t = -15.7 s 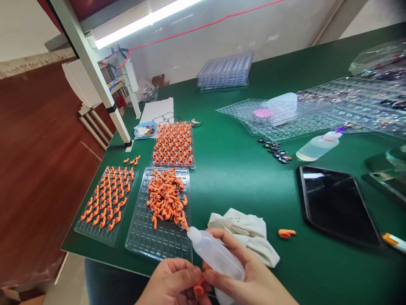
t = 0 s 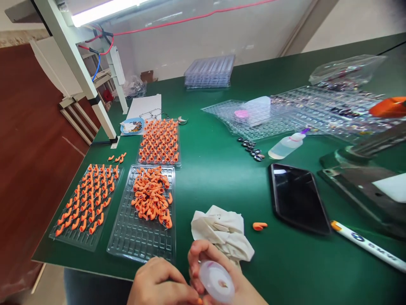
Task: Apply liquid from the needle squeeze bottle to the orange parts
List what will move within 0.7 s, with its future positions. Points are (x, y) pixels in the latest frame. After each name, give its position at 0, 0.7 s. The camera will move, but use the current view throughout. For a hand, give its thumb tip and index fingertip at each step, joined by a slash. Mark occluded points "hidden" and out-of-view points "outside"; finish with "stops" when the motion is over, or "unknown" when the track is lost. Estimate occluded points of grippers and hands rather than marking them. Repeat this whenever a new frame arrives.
orange earbud shell: (199, 301) outside
left hand: (201, 304)/(198, 299) outside

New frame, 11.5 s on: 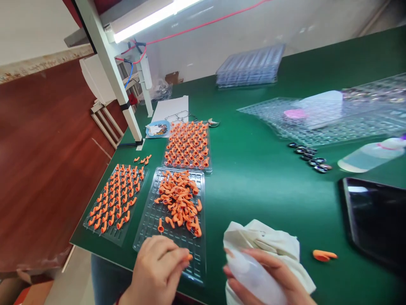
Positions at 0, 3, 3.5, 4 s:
orange earbud shell: (189, 257) (224, 293) hidden hidden
left hand: (182, 254)/(188, 253) (223, 293)/(219, 289) unknown

